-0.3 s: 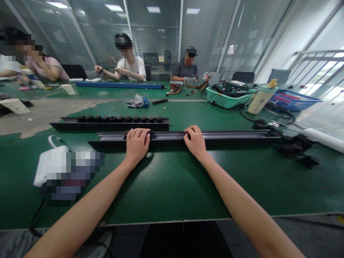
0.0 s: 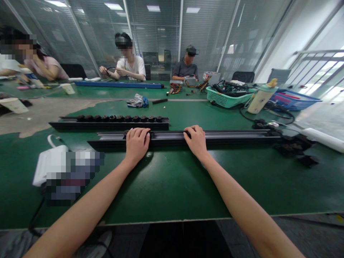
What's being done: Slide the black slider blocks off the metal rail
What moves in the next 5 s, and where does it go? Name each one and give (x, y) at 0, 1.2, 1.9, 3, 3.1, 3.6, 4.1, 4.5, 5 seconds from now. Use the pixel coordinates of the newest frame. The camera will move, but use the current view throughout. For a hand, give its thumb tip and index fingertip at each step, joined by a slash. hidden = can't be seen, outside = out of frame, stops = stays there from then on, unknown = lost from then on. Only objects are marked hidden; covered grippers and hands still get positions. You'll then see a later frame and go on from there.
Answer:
black slider block: (189, 134) (193, 133) (194, 133) (196, 134) stops
right hand: (186, 133)/(183, 132) (190, 132)/(187, 132) (191, 132)/(187, 133) (194, 132)/(190, 132) (195, 132)/(190, 132) (196, 132)/(192, 132) stops

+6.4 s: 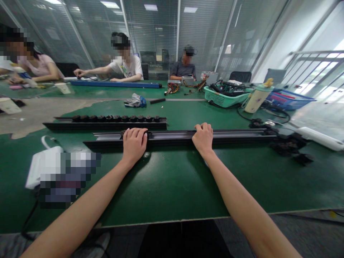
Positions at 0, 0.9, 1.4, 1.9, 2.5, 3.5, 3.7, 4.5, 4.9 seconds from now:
black slider block: (197, 133) (197, 133) (198, 133) (199, 133) (202, 133) (207, 133) stops
right hand: (199, 132)/(193, 130) (200, 132)/(196, 128) (202, 132)/(199, 124) (203, 132)/(201, 124) (204, 132)/(201, 129) (207, 132)/(202, 132) stops

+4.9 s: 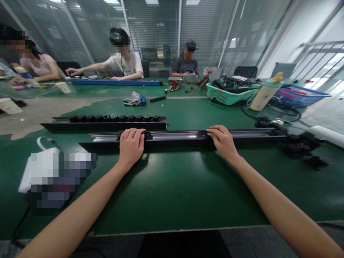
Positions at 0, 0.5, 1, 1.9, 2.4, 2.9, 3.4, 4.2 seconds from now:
black slider block: (210, 134) (213, 134) (215, 134) (217, 134) (218, 134) (219, 133) (219, 134) (223, 133)
right hand: (210, 133)/(205, 132) (213, 132)/(207, 132) (215, 132)/(209, 132) (217, 132)/(211, 133) (218, 132)/(213, 132) (218, 132)/(212, 132) (216, 132)/(213, 132) (220, 132)/(216, 132)

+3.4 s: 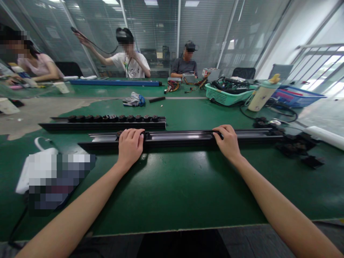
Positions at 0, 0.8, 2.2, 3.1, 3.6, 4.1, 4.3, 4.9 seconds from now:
black slider block: (218, 134) (221, 133) (225, 133) (227, 133) stops
right hand: (215, 133)/(211, 132) (219, 132)/(215, 132) (223, 132)/(218, 132) (224, 132)/(220, 132) stops

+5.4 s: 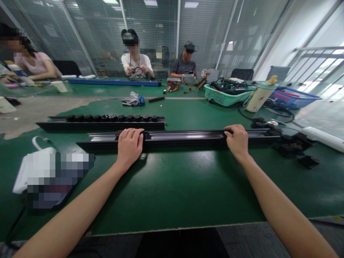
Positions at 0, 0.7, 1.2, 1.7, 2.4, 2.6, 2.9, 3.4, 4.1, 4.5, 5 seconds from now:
black slider block: (230, 133) (233, 133) (235, 132) (236, 132) (238, 132) (237, 132) (238, 132) (241, 132) (244, 132) (247, 131) (248, 131)
right hand: (226, 132)/(223, 131) (230, 133)/(225, 131) (232, 132)/(228, 130) (233, 132)/(229, 130) (236, 133)/(231, 130) (235, 132)/(231, 129) (235, 133)/(233, 129) (239, 133)/(238, 128) (242, 133)/(240, 128) (245, 133)/(243, 128) (246, 133)/(244, 128)

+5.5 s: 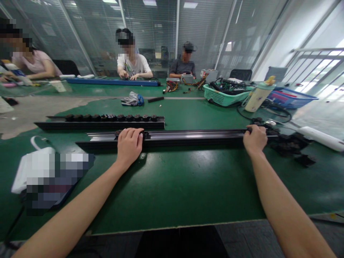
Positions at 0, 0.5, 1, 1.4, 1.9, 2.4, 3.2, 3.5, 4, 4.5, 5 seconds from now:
black slider block: (250, 130) (252, 130) (254, 131) (255, 132) (256, 132) (260, 132) (264, 132) (265, 132) stops
right hand: (248, 132)/(246, 127) (249, 132)/(248, 127) (247, 131)/(248, 128) (248, 132)/(248, 127) (249, 131)/(248, 127) (254, 131)/(253, 126) (258, 131)/(258, 126) stops

